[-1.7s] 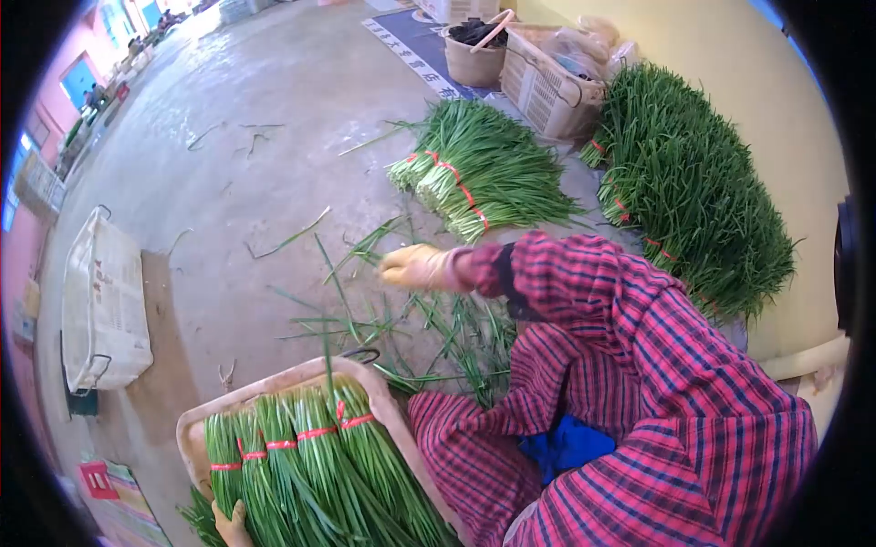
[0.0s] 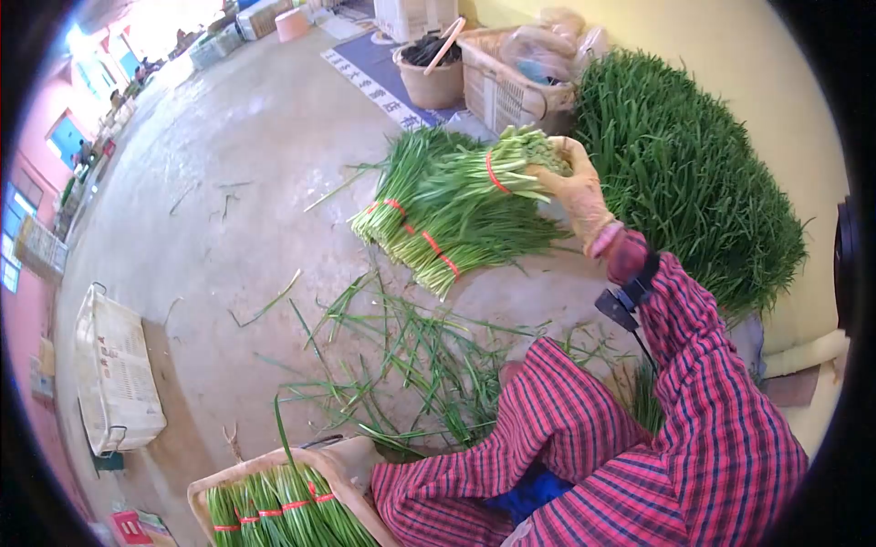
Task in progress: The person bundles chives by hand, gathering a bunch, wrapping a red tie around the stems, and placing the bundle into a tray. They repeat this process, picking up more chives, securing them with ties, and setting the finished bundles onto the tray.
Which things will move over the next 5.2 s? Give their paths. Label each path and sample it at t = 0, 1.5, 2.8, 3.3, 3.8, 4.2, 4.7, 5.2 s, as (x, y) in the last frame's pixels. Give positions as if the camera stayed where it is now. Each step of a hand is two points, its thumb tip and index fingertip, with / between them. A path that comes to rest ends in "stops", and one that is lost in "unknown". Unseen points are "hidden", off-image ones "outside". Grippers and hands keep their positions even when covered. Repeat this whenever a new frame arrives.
chive bundle with red tie: (482, 178) hidden hidden hidden outside hidden hidden hidden
left hand: outside/(216, 543) outside/(441, 538) outside/(442, 536) (505, 546)/(452, 525) outside/(428, 537) outside/(440, 543) outside/(417, 537) outside
right hand: (544, 170)/(556, 147) (559, 516)/(546, 462) (559, 515)/(531, 465) (557, 534)/(521, 496) (535, 482)/(511, 444) (518, 511)/(497, 453) (525, 538)/(495, 512) outside/(535, 508)

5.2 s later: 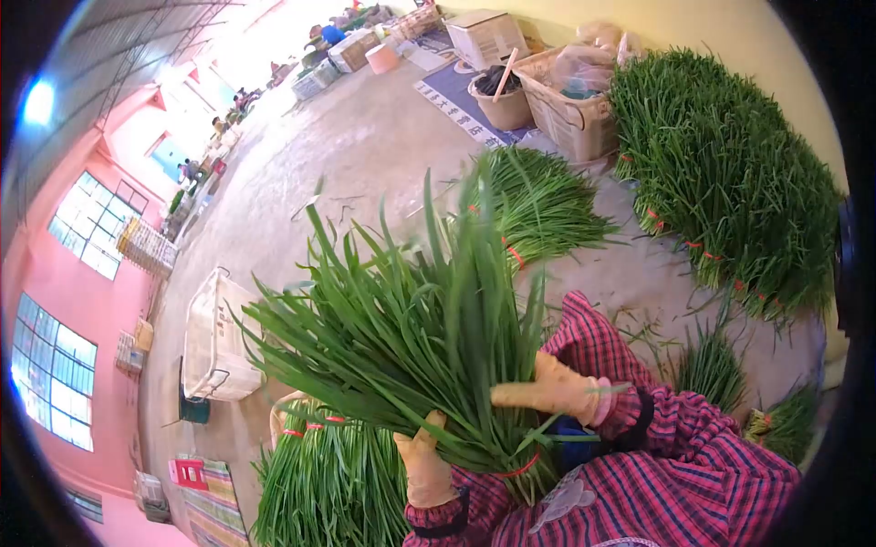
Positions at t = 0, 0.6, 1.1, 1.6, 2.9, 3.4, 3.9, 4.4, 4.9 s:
chive bundle with red tie: (431, 356) (453, 349) (442, 352) (440, 364) (424, 365) (391, 387) (486, 372) (512, 381) (419, 324)
left hand: (428, 409)/(422, 395) (434, 407)/(423, 392) (417, 412)/(411, 402) (416, 414)/(415, 399) (409, 418)/(401, 400) (328, 386)/(344, 360) (428, 421)/(392, 382) (510, 407)/(506, 355) (427, 338)/(385, 294)
right hand: (491, 392)/(478, 349) (481, 231)/(471, 233) (492, 208)/(482, 217) (535, 121)/(526, 130) (499, 306)/(490, 284) (519, 415)/(502, 390) (540, 405)/(522, 415) (552, 342)/(525, 395) (448, 367)/(438, 282)

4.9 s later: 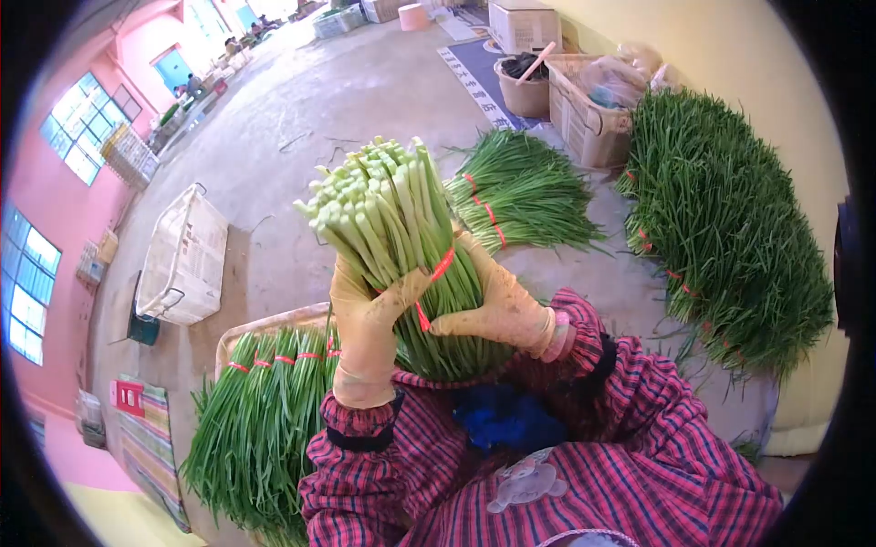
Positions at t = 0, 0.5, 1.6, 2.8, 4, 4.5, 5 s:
chive bundle with red tie: (418, 267) (384, 216) (445, 472) (435, 470) (430, 476) (376, 455) (274, 455)
blue cloth: (500, 418) (500, 418) (529, 423) (501, 370) (499, 421) stops
left hand: (428, 281)/(388, 226) (433, 301)/(361, 199) (452, 492)/(436, 448) (433, 486)/(417, 450) (446, 510)/(384, 446) (412, 498)/(322, 434) (338, 517)/(279, 477)
right hand: (436, 321)/(444, 228) (383, 270)/(400, 155) (551, 424)/(547, 406) (477, 346)/(487, 332) (453, 440)/(429, 392) (397, 471)/(371, 427) (326, 514)/(296, 436)

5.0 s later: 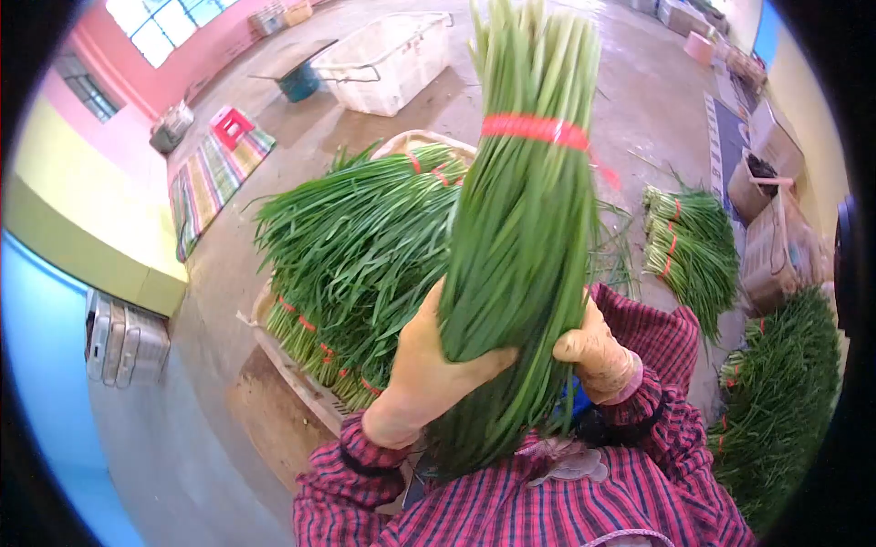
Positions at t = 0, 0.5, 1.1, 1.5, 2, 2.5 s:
chive bundle with red tie: (517, 246) (568, 107) (440, 307) (438, 318) (459, 277) (453, 278)
left hand: (516, 354)/(475, 271) (315, 323)/(284, 287) (418, 403)/(374, 355) (425, 389)/(391, 340) unknown
right hand: (547, 340)/(533, 250) (574, 155)/(579, 70) (435, 347)/(389, 349) (491, 306)/(430, 284) (495, 312)/(435, 290) (513, 251)/(490, 227)

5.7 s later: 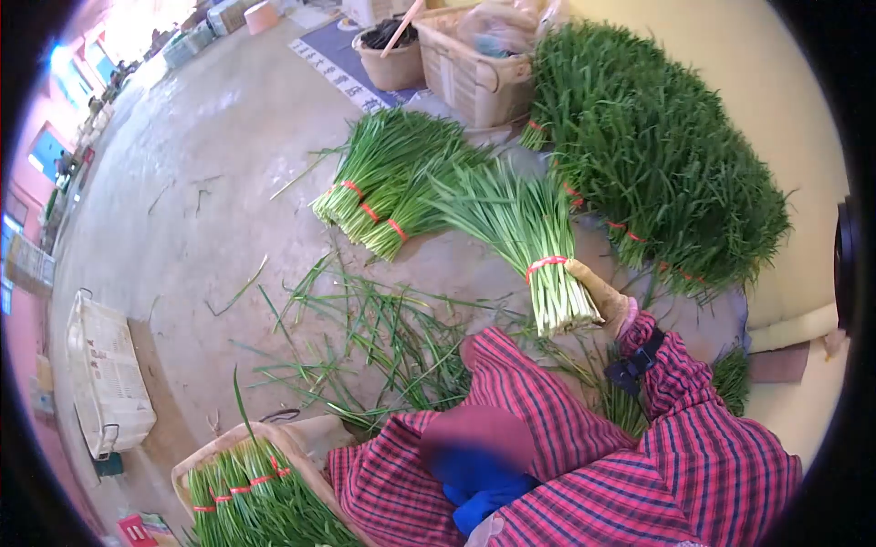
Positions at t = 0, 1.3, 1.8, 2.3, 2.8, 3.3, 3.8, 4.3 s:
chive bundle with red tie: (527, 239) (424, 521) (435, 512) (447, 493) (440, 480) (409, 475) (420, 493) (446, 450)
left hand: outside/(327, 546) outside/(423, 504) outside/(421, 521) (460, 531)/(408, 510) (449, 528)/(412, 506) (417, 532)/(394, 510) (412, 538)/(394, 513) outside/(376, 539)
right hand: (568, 257)/(537, 272) (494, 537)/(511, 516) (491, 539)/(481, 455) (503, 512)/(481, 450) (500, 473)/(511, 380) (535, 470)/(579, 405) (469, 501)/(466, 425) (503, 516)/(473, 439)

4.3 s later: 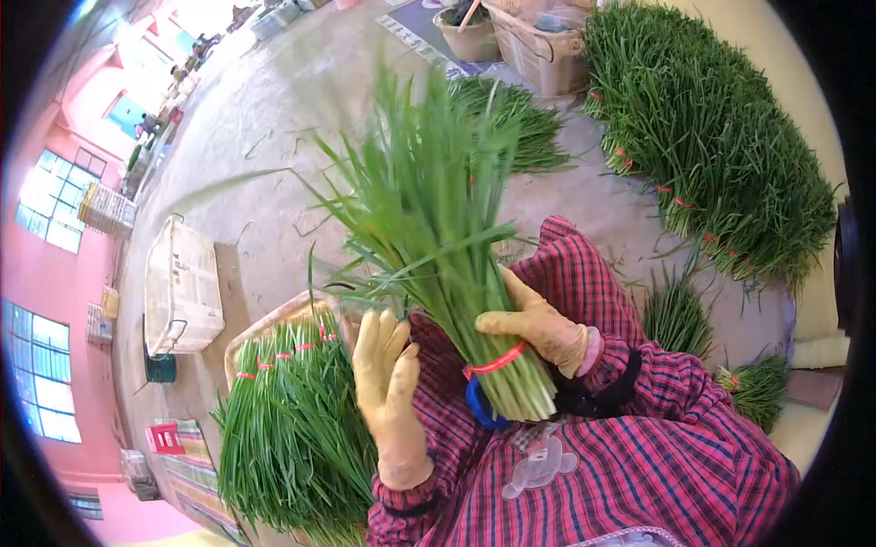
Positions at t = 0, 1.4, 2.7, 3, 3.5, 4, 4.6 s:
chive bundle with red tie: (445, 253) (420, 302) (427, 298) (419, 288) (434, 279) (430, 293) (432, 302)
left hand: (402, 354)/(372, 316) (421, 329)/(409, 310) (410, 352)/(404, 339) (421, 355)/(410, 340) (450, 339)/(432, 321) (422, 350)/(406, 331) (438, 343)/(415, 324)
right hand: (477, 324)/(472, 269) (464, 301)/(476, 283) (471, 273)/(471, 244) (449, 278)/(453, 239) (454, 290)/(460, 248) (486, 238)/(508, 181) (410, 273)/(424, 263)

